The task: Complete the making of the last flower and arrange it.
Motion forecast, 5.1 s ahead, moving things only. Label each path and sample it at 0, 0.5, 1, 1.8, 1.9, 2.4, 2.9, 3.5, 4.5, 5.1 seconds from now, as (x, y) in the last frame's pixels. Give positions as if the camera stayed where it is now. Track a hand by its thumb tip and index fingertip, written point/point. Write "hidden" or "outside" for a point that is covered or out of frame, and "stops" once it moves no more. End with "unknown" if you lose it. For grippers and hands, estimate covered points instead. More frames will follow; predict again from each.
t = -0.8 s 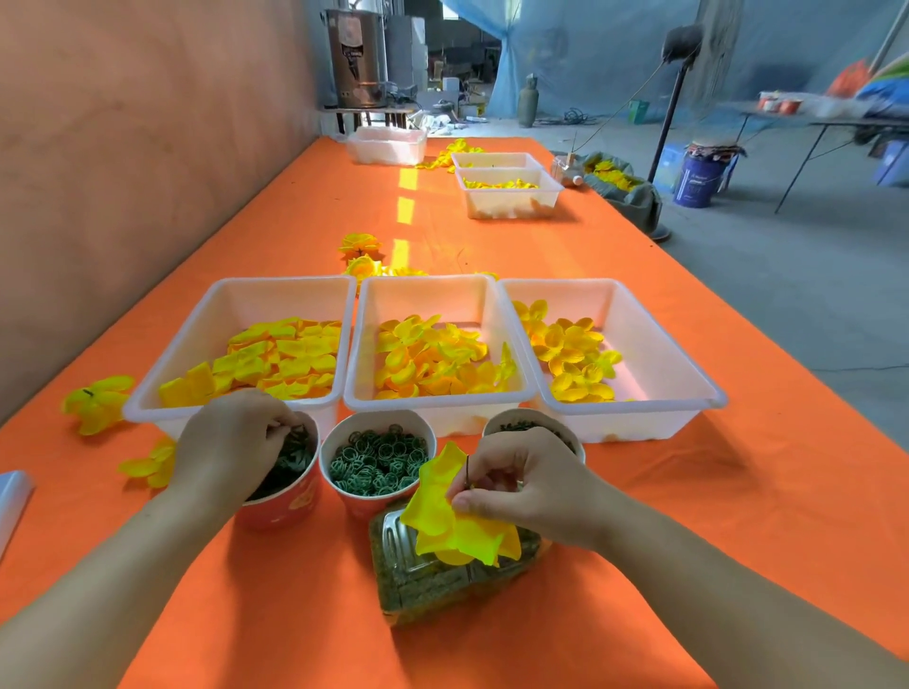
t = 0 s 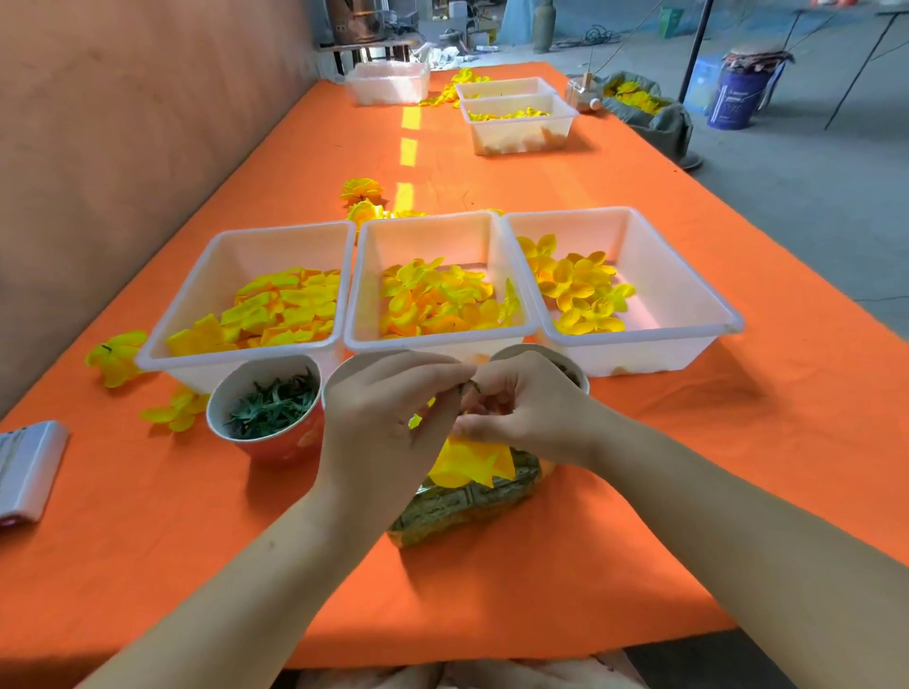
yellow fabric rose: (463, 452) (464, 452) (464, 453) (464, 452) (466, 452) (462, 448) (459, 444) (461, 442) (456, 437) (453, 410)
green star-shaped plastic sepal: (467, 385) (463, 400) (459, 414) (459, 417) (460, 417) (463, 426) (463, 428) (457, 419) (455, 421) (445, 391)
right hand: (443, 425)/(462, 427) (441, 422)/(458, 428) (443, 425)/(468, 434) (459, 433)/(460, 417) (459, 428)/(457, 412) (464, 419)/(464, 420) (464, 420)/(469, 418) (458, 419)/(471, 418) (454, 399)/(447, 399) (449, 382)/(438, 381)

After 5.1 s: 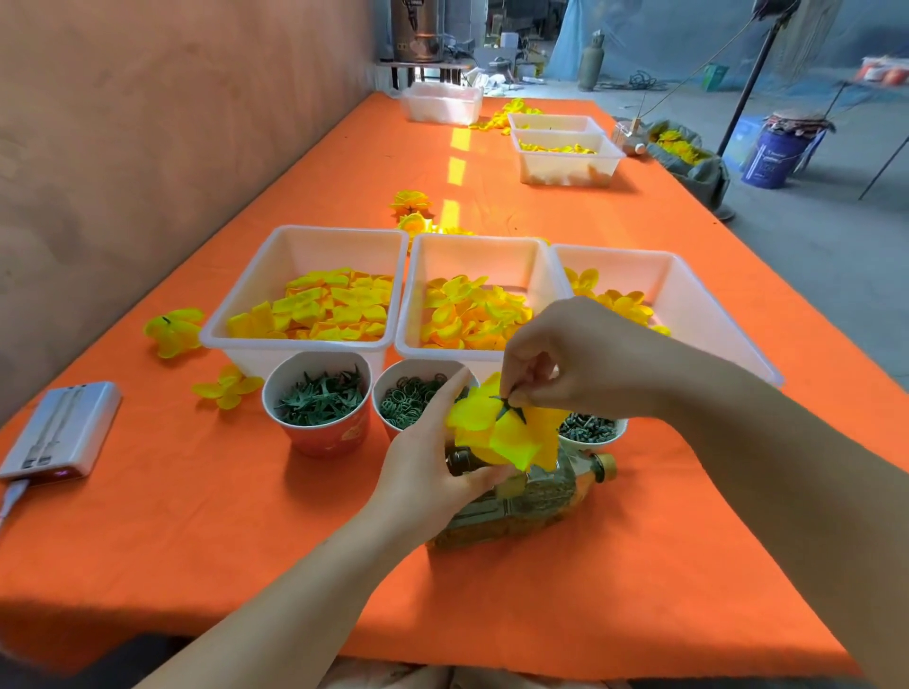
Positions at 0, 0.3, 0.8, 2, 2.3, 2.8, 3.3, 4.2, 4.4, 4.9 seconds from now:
yellow fabric rose: (507, 425) (522, 310) (546, 297) (522, 340) (528, 321) (527, 324) (538, 317) (528, 312) (531, 309) (486, 290)
left hand: (511, 472)/(474, 370) (511, 471)/(491, 398) (505, 267)/(514, 276) (521, 291)/(504, 294) (508, 278)/(485, 286) (512, 285)/(501, 283) (528, 291)/(520, 273) (523, 339)/(517, 316) (536, 341)/(535, 300) (481, 300)/(472, 296)
right hand: (511, 398)/(501, 396) (553, 305)/(543, 295) (560, 303)/(514, 297) (511, 336)/(482, 329) (510, 326)/(481, 311) (514, 319)/(481, 311) (536, 306)/(499, 314) (532, 307)/(491, 306) (532, 314)/(494, 296) (518, 272)/(488, 289)

